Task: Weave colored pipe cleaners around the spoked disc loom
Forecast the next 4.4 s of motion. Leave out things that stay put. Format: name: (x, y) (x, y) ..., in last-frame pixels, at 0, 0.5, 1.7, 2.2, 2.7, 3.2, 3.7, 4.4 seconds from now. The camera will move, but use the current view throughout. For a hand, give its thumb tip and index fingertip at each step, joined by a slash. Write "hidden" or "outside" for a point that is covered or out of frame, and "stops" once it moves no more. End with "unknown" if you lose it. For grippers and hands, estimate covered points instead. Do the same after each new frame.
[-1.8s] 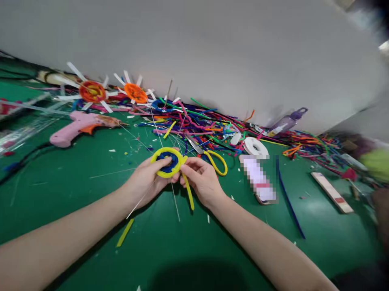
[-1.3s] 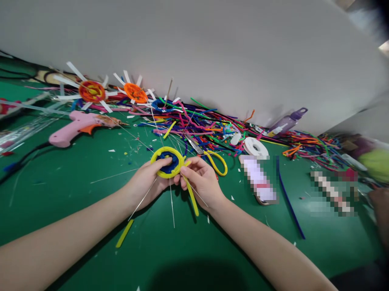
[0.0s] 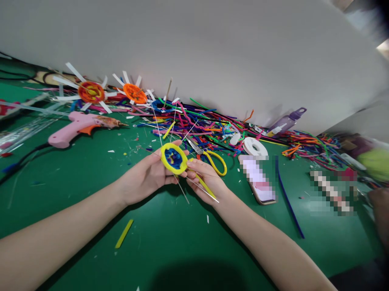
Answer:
yellow pipe cleaner: (204, 185) (200, 180) (192, 182) (191, 160) (191, 164) (190, 164) hidden hidden
left hand: (167, 150)/(182, 143) (165, 146)/(177, 140) (167, 149)/(178, 144) (165, 145)/(179, 146) (162, 145)/(179, 145) (163, 146)/(179, 145) (162, 145)/(181, 147) (160, 142)/(182, 146)
right hand: (185, 162)/(191, 166) (187, 159)/(189, 161) (188, 161)/(193, 156) (190, 163)/(189, 160) (188, 168)/(186, 164) (189, 166)/(185, 167) (190, 162)/(192, 161) (189, 163)/(191, 164)

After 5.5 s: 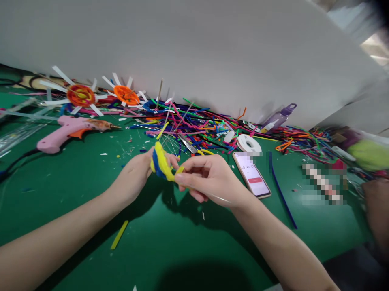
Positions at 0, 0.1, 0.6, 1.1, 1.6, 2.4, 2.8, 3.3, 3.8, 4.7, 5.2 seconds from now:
yellow and blue spoked disc loom: (162, 162) (167, 157) (181, 142) (179, 148) (170, 156) (175, 168) (174, 160) (165, 176) (185, 159) (176, 169) (174, 164)
yellow pipe cleaner: (180, 171) (185, 164) (210, 169) (201, 150) (206, 184) (199, 150) (188, 160) hidden hidden hidden (188, 159)
left hand: (168, 155)/(178, 164) (167, 151)/(177, 161) (169, 160)/(169, 162) (176, 168)/(169, 160) unknown
right hand: (170, 180)/(180, 184) (177, 169)/(185, 178) (197, 144)/(197, 153) (190, 155)/(192, 162) (187, 152)/(192, 168) (190, 152)/(193, 157) (191, 167)/(181, 164) (186, 173)/(186, 176) (187, 168)/(188, 173) (183, 180)/(182, 181) (180, 167)/(185, 169)

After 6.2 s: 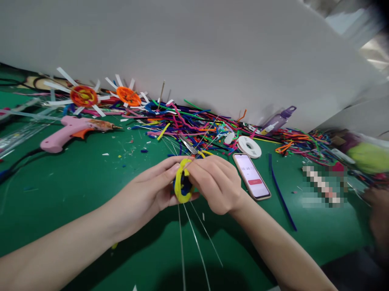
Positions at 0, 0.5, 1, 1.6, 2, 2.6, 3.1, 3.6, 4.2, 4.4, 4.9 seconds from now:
yellow and blue spoked disc loom: (183, 181) (172, 170) (176, 157) (183, 160) (176, 159) (174, 174) (172, 171) (160, 152) (161, 159) (161, 161) (161, 168)
yellow pipe cleaner: (187, 172) hidden hidden hidden hidden hidden hidden (185, 151) (184, 160) (184, 156) (182, 151)
left hand: (185, 163)/(195, 160) (171, 148)/(183, 173) (167, 149)/(176, 159) (184, 180)/(183, 150) (181, 161)/(179, 146) (180, 162)/(188, 175) (172, 160)/(181, 170) (155, 143)/(166, 140) (156, 151)/(165, 143) (160, 164)/(160, 141) (165, 186)/(166, 158)
right hand: (193, 179)/(181, 175) (189, 169)/(184, 166) (186, 163)/(187, 167) (186, 167)/(186, 170) (182, 172)/(182, 177) (172, 188)/(172, 192) (173, 177)/(174, 175) (220, 144)/(215, 135) (218, 164)/(214, 158) (201, 172)/(196, 172) (168, 177)/(171, 179)

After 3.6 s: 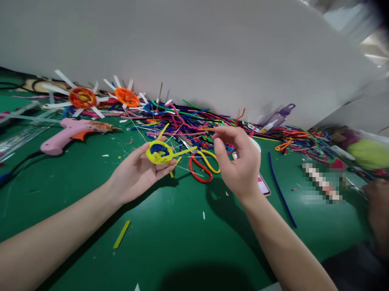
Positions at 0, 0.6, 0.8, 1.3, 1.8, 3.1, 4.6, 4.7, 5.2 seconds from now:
yellow and blue spoked disc loom: (159, 152) (160, 159) (160, 161) (160, 168) (155, 163) (153, 167) (155, 170) (152, 166) (154, 161)
yellow pipe cleaner: (184, 151) (183, 160) (183, 156) (181, 151) (158, 179) (180, 187) hidden (169, 173) (182, 156)
left hand: (154, 144)/(165, 140) (155, 151)/(164, 144) (159, 164)/(159, 141) (165, 186)/(165, 158) (156, 165)/(157, 145) (161, 184)/(143, 142) (149, 164)/(163, 159) (146, 161)/(160, 153) (154, 170)/(155, 145)
right hand: (218, 143)/(213, 134) (217, 163)/(213, 158) (200, 171)/(195, 171) (167, 177)/(170, 178) (166, 173)/(164, 177) (169, 173)/(165, 170) (166, 178)/(160, 182) (167, 174)/(161, 171) (167, 176)/(178, 180)

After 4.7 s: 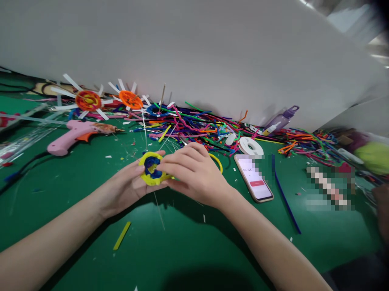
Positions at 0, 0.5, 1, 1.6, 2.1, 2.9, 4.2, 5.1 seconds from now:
yellow and blue spoked disc loom: (152, 168) (154, 163) (157, 168) (160, 179) (155, 172) (145, 153) (143, 149) (158, 164)
yellow pipe cleaner: (168, 175) (182, 158) (175, 156) (163, 177) (160, 162) (160, 149) (156, 153) (168, 177)
scissors with red and yellow handles: (197, 153) (197, 153) (197, 153) (197, 153) (197, 153) (197, 154) (210, 156) (196, 175)
left hand: (146, 162)/(160, 155) (154, 172)/(156, 147) (158, 179)/(158, 151) (155, 175)/(169, 164) (148, 165)/(162, 170) (145, 155)/(147, 142) (147, 157)/(137, 132) (160, 175)/(159, 148)
right hand: (167, 176)/(160, 173) (167, 179)/(177, 182) (169, 181)/(172, 179) (165, 194)/(168, 196) (161, 184)/(161, 180) (203, 169)/(207, 161) (206, 167)/(215, 158) (194, 187)/(205, 177)

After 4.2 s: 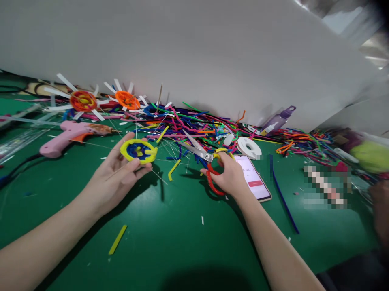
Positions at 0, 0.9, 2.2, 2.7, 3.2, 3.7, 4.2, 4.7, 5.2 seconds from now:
yellow and blue spoked disc loom: (139, 150) (154, 166) (160, 171) (157, 166) (144, 154) (120, 146) (124, 147) (125, 148) (122, 146)
yellow pipe cleaner: (153, 154) (165, 179) (175, 175) (172, 165) (172, 165) (172, 165) (181, 154) (184, 153) (188, 152)
scissors with red and yellow handles: (208, 157) (194, 176) (191, 176) (193, 170) (222, 149) (201, 156) (198, 157) (205, 155) (206, 120)
left hand: (143, 159)/(133, 133) (156, 177)/(155, 150) (164, 185)/(163, 151) (162, 177)/(159, 150) (151, 162)/(141, 140) (105, 143)/(132, 140) (109, 144)/(135, 142) stops
right hand: (204, 168)/(213, 158) (192, 189)/(203, 178) (187, 189)/(197, 178) (197, 178)/(203, 178) (212, 159)/(219, 159) (207, 170)/(208, 159) (206, 168)/(207, 159) (209, 166)/(214, 156) (210, 128)/(217, 122)

